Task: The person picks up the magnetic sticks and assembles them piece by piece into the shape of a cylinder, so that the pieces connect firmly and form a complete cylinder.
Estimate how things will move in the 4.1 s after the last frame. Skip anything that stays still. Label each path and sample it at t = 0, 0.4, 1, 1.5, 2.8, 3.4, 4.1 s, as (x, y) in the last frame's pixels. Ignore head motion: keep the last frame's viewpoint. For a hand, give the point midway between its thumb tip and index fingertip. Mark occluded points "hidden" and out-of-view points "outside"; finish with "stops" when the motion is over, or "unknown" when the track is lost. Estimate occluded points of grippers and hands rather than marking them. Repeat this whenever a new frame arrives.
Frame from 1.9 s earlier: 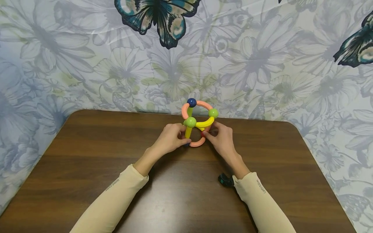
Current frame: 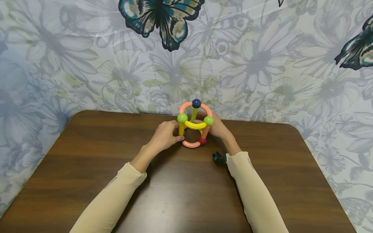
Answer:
right hand: (190, 118) (188, 118) (188, 119) (191, 118) (202, 113) (209, 119) (196, 141)

